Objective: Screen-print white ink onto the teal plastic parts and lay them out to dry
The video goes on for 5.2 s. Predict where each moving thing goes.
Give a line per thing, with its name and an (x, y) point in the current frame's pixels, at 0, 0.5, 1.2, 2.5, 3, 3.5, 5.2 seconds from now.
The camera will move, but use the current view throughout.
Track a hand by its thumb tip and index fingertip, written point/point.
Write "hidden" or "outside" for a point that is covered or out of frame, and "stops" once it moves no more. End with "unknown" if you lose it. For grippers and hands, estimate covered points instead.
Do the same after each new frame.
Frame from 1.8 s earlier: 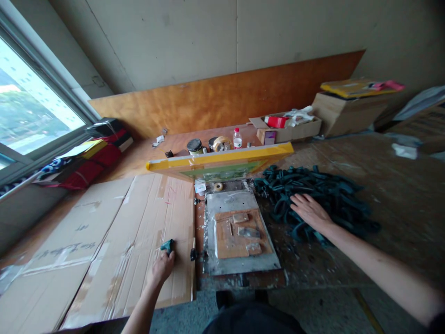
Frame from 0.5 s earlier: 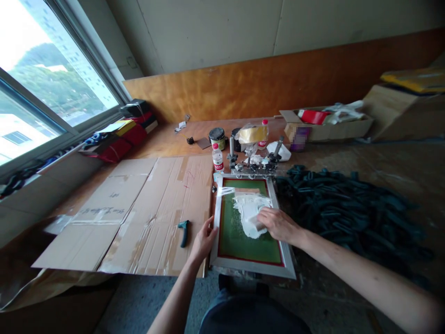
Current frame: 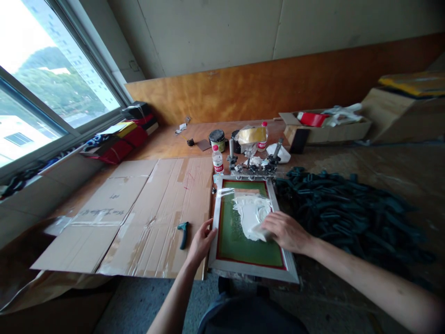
screen-printing frame with green mesh: (250, 225) (264, 180) (252, 160) (250, 225) (249, 225) (254, 220) (263, 157)
small ink squeegee: (262, 229) (255, 160) hidden (253, 199) (255, 222) (256, 182) (256, 182)
teal plastic handle part: hidden (259, 222) (178, 224) (176, 235) stops
left hand: (216, 228)/(214, 221) (195, 164)/(211, 169) (185, 230)/(188, 237) (216, 228)/(211, 218) (216, 228)/(213, 220) (203, 205)/(212, 206) (194, 171)/(203, 170)
right hand: (264, 227)/(258, 228) (276, 192)/(279, 195) (314, 212)/(303, 208) (255, 204)/(252, 202) (265, 223)/(257, 226) (268, 174)/(267, 164) (270, 224)/(258, 219)

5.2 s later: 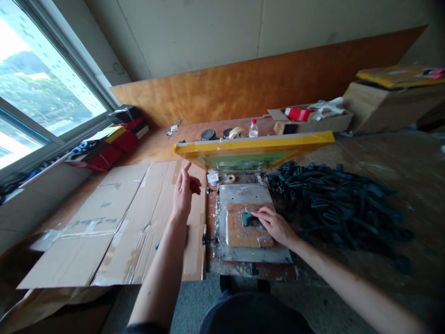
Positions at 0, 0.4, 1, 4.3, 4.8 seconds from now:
screen-printing frame with green mesh: (252, 153) (248, 214) (245, 220) stops
small ink squeegee: (248, 179) (248, 179) (256, 225) (254, 226) (249, 207)
teal plastic handle part: (250, 218) hidden hidden (155, 252) (155, 252)
left hand: (184, 172)/(194, 170) (198, 208)/(206, 209) (212, 228)/(209, 221) stops
right hand: (264, 218)/(252, 214) (277, 207)/(271, 203) (263, 222)/(260, 227) (260, 221)/(258, 225) (253, 214)/(247, 209)

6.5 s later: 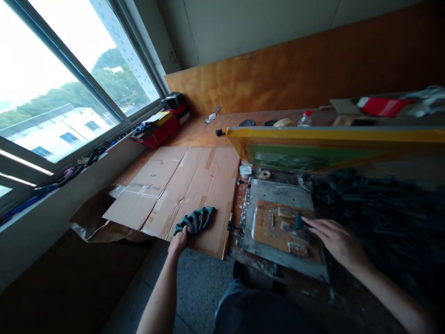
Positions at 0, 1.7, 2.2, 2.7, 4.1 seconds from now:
screen-printing frame with green mesh: (327, 150) (327, 150) (327, 150) (291, 206) (288, 218)
teal plastic handle part: (181, 228) hidden (189, 152) stops
teal plastic handle part: (301, 222) (279, 214) (283, 222) hidden hidden
right hand: (315, 232)/(305, 218) (288, 223)/(284, 221) (288, 224)/(278, 219) (331, 205)/(322, 202) (304, 172)/(303, 159)

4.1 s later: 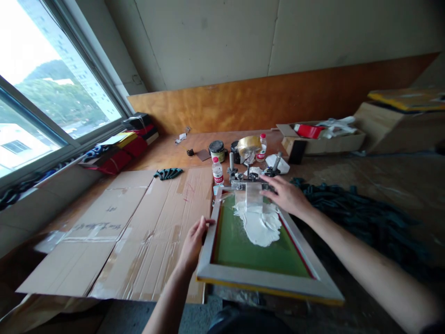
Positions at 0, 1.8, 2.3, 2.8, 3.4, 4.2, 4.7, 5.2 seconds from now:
screen-printing frame with green mesh: (259, 239) (263, 221) (251, 241) (251, 241) (268, 193) (263, 175) (263, 175) (256, 239)
small ink squeegee: (254, 194) (254, 194) (250, 226) (257, 249) (250, 206) stops
teal plastic handle part: hidden hidden hidden hidden (260, 239) (177, 246) (180, 252) (180, 252)
left hand: (206, 218)/(214, 221) (198, 206)/(212, 211) (216, 246)/(214, 234) (216, 245)/(214, 235) (194, 186)/(212, 189) (183, 247)/(187, 257) unknown
right hand: (266, 190)/(264, 178) (281, 237)/(270, 231) (260, 228)/(257, 231) (270, 245)/(261, 246) (276, 208)/(283, 212) (319, 244)/(318, 240) (264, 239)/(255, 237) unknown

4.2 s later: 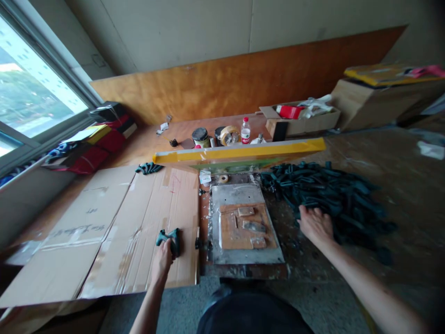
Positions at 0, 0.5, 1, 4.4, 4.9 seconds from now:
screen-printing frame with green mesh: (238, 157) (238, 157) (241, 221) stops
small ink squeegee: (223, 189) (223, 189) (223, 189) (223, 189) (236, 222)
teal plastic handle part: hidden (245, 221) hidden (160, 250) (160, 250)
right hand: (300, 217)/(299, 214) (251, 219)/(242, 219) unknown

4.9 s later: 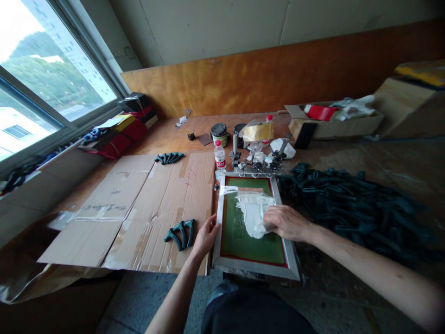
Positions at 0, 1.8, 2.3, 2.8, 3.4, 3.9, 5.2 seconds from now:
screen-printing frame with green mesh: (252, 222) (264, 157) (277, 156) (253, 222) (253, 223) (257, 225) (285, 155)
small ink squeegee: (264, 223) hidden hidden (258, 193) (258, 219) (261, 186) hidden
left hand: (219, 224)/(216, 217) (176, 237)/(174, 246) (196, 161)/(215, 163) (219, 229)/(214, 217) (219, 229)/(216, 220) (213, 214)/(215, 209) unknown
right hand: (272, 226)/(270, 231) (339, 209)/(330, 205) (275, 226)/(260, 219) (271, 197)/(269, 184) (269, 224)/(262, 227) (265, 183)/(262, 167) (310, 191)/(317, 193)

